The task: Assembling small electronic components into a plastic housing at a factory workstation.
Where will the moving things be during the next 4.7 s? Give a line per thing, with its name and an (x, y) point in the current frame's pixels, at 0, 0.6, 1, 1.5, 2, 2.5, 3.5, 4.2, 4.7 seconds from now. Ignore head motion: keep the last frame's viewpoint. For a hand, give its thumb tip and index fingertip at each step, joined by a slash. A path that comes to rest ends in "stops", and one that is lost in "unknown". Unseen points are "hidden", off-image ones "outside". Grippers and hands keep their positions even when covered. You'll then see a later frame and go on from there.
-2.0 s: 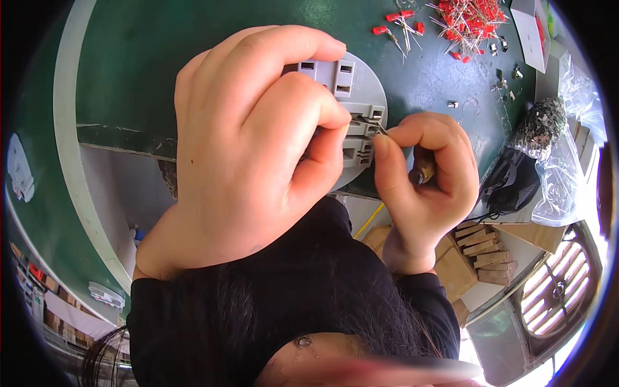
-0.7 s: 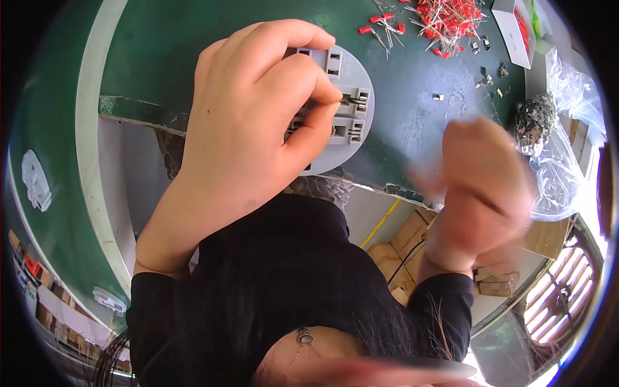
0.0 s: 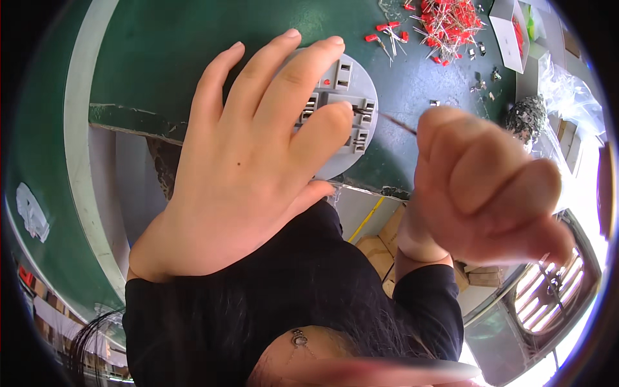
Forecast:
round gray plastic housing: (324, 111) (60, 97) (34, 164) stops
round gray plastic housing: (32, 213) (32, 213) (21, 226) (311, 95) (311, 95) (328, 79) (337, 86) stops
small pointed metal hand tool: (406, 128) (444, 164) (469, 178) (470, 173) (457, 141) (452, 163) (440, 151) (436, 146) (428, 148)
red LED with wire leads: hidden hidden hidden hidden (389, 60) (364, 68) (369, 77) (374, 74) hidden
small metal contact clip: (434, 103) (434, 103) (434, 103) (434, 103) (440, 99) (424, 125) (391, 94) (390, 83) (384, 82)
left hand: (293, 183)/(340, 114) (122, 95)/(70, 59) unknown
right hand: (569, 250)/(479, 199) (556, 246)/(505, 233) (541, 253)/(505, 241) (522, 206)/(493, 207) (438, 106)/(446, 102) (420, 131)/(438, 124) (399, 109)/(411, 84) (413, 106)/(406, 72) (408, 103)/(399, 70)

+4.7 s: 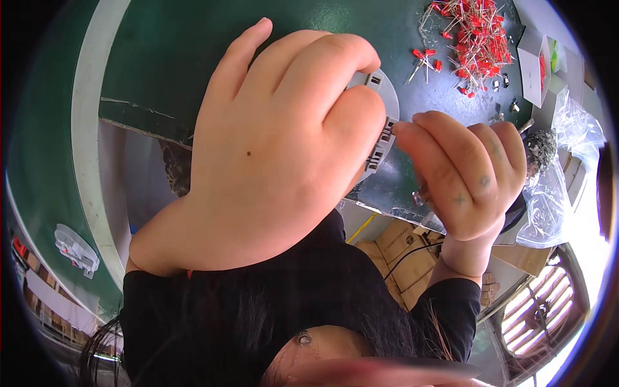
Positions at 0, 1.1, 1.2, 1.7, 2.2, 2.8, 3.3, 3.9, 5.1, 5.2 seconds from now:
round gray plastic housing: (348, 126) (338, 113) (336, 116) (340, 131) (349, 129) (357, 126) (358, 126) (357, 125) (351, 129) (354, 134)
small pointed metal hand tool: (422, 196) (485, 198) (486, 200) (431, 194) (432, 197) (426, 185) (429, 188) (421, 191) (411, 199) (415, 204)
red LED with wire leads: hidden (345, 105) (343, 108) (352, 125) (367, 129) (371, 128) (372, 128) (373, 129) (375, 131) (377, 135)
small metal contact clip: hidden (419, 138) (419, 138) (410, 137) (399, 137) (396, 141) (402, 140) (395, 141) (382, 138) (383, 141)
left hand: (327, 120)/(343, 119) (315, 101)/(326, 98) (313, 103)/(325, 101) (309, 117)/(325, 115) (322, 123)/(338, 124) (326, 120)/(340, 121) (326, 123)/(341, 122) (325, 125)/(342, 122) (328, 123)/(339, 123) (328, 126)/(339, 127)
right hand: (412, 147)/(406, 123) (466, 176)/(478, 137) (462, 182)/(475, 144) (414, 153)/(412, 139) (392, 145)/(410, 136) (384, 146)/(406, 153) (390, 146)/(410, 151) (382, 148)/(405, 154) (404, 164)/(398, 142) (399, 165)/(395, 139)

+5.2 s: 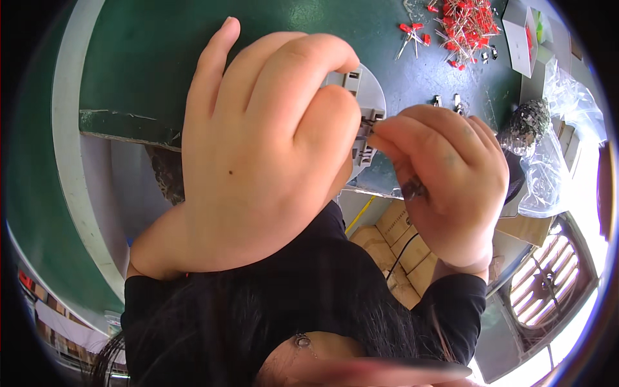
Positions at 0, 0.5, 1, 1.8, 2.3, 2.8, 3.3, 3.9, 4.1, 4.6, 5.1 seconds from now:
round gray plastic housing: (339, 124) (342, 125) (334, 112) (313, 109) hidden hidden hidden hidden hidden hidden hidden
small pointed metal hand tool: (412, 189) (393, 178) (398, 128) (434, 143) (450, 150) (478, 172) (475, 181) (459, 118) (481, 141) (475, 161) (459, 146)
red LED with wire leads: (365, 122) (352, 97) (354, 97) hidden hidden hidden hidden hidden hidden hidden hidden
red LED with wire leads: hidden hidden hidden hidden hidden hidden hidden (369, 6) (358, 35) (362, 65) (353, 56)
small metal contact clip: (371, 127) (370, 115) (369, 104) hidden hidden hidden hidden hidden hidden hidden hidden
left hand: (312, 118)/(323, 118) (316, 97)/(324, 102) (317, 103)/(323, 95) (296, 166)/(331, 95) unknown
right hand: (391, 150)/(384, 123) (398, 134)/(371, 96) (530, 289)/(458, 228) (579, 250)/(495, 199) (511, 241)/(473, 212) (475, 205)/(468, 203) (449, 146)/(457, 149) (442, 86)/(446, 72) (453, 102)/(461, 89) (459, 118)/(468, 96) (434, 114)/(445, 100)

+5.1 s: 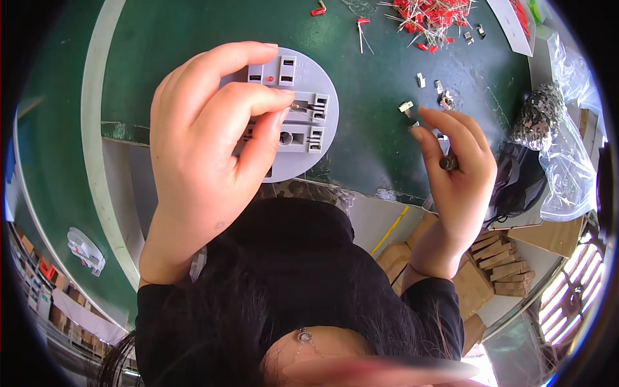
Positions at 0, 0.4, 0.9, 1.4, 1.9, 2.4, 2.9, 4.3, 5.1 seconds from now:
round gray plastic housing: (280, 114) (278, 116) (269, 118) (259, 123) (248, 123) (262, 131) (278, 133) (276, 129) (268, 137)
small pointed metal hand tool: (450, 163) (421, 156) (424, 149) (414, 176) (418, 165) (409, 203) (415, 182) (361, 187) (414, 156)
red LED with wire leads: (297, 105) (297, 107) (287, 109) (280, 115) (260, 114) (281, 121) hidden (297, 124) (284, 125)
small metal contact clip: hidden hidden hidden hidden (357, 113) (374, 144) (344, 147) (318, 120) (306, 120)
left hand: (255, 104)/(270, 95) (253, 106)/(266, 98) (242, 107)/(253, 102) (235, 117)/(249, 109) (226, 115)/(230, 109) (239, 121)/(247, 117) (253, 135)/(253, 138) (246, 137)/(250, 134) (248, 129)/(246, 128)
right hand: (419, 131)/(427, 114) (406, 125)/(407, 108) (409, 124)/(408, 106) (386, 139)/(376, 121) (381, 133)/(386, 117) (359, 149)/(363, 124) (349, 156)/(348, 134) (359, 133)/(322, 113) (375, 117)/(364, 98)

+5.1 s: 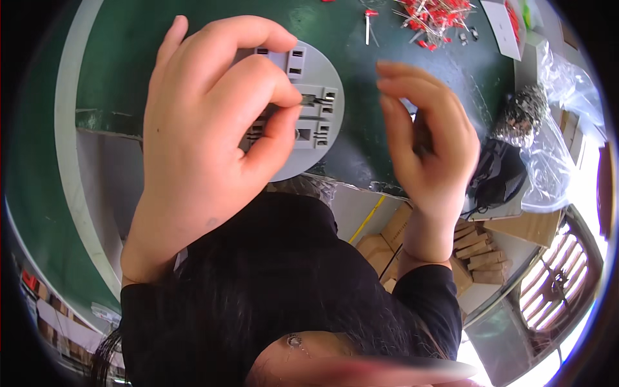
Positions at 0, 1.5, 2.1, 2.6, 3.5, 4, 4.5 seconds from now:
round gray plastic housing: (288, 110) (305, 109) (302, 107) (295, 106) (301, 102) (32, 246) hidden
small pointed metal hand tool: (423, 140) (373, 146) (390, 138) (379, 124) (353, 93) (452, 144) hidden
red LED with wire leads: (307, 100) (319, 98) (317, 96) (312, 94) (326, 94) hidden hidden
left hand: (263, 101)/(269, 98) (268, 110)/(275, 105) (268, 104)/(276, 101) (275, 94)/(284, 93) (273, 170)/(299, 99) (63, 209)/(22, 225) unknown
right hand: (386, 102)/(380, 83) (365, 109)/(355, 99) (360, 116)/(346, 94) (344, 144)/(320, 120) (573, 265)/(474, 186) (560, 227)/(517, 218) (403, 141)/(415, 130)

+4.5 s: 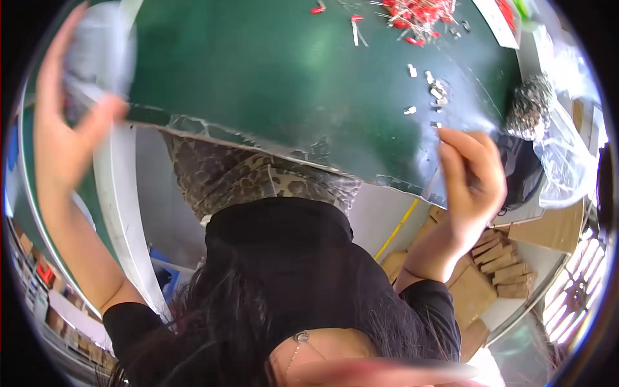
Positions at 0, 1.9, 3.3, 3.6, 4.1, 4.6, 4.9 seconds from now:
round gray plastic housing: (97, 63) (283, 126) (301, 120) stops
small pointed metal hand tool: hidden (348, 209) (394, 175) (397, 178) (380, 170) (376, 163) (357, 160)
red LED with wire leads: hidden (299, 112) (317, 115) (318, 115) (318, 117) (321, 116) (323, 115)
small metal contact clip: (410, 110) hidden (342, 126) (350, 127) (342, 120) (343, 115) (337, 112)
left hand: (118, 96)/(89, 15) (285, 106)/(286, 90) (281, 117)/(282, 111) (282, 117)/(283, 112) (281, 117)/(282, 112) (285, 118)/(284, 112) (289, 118)/(286, 111)
right hand: (433, 147)/(443, 136) (340, 157)/(329, 147) (359, 140)/(356, 119) (364, 141)/(357, 121) (366, 128)/(352, 117) (373, 127)/(357, 113) (370, 131)/(350, 114)

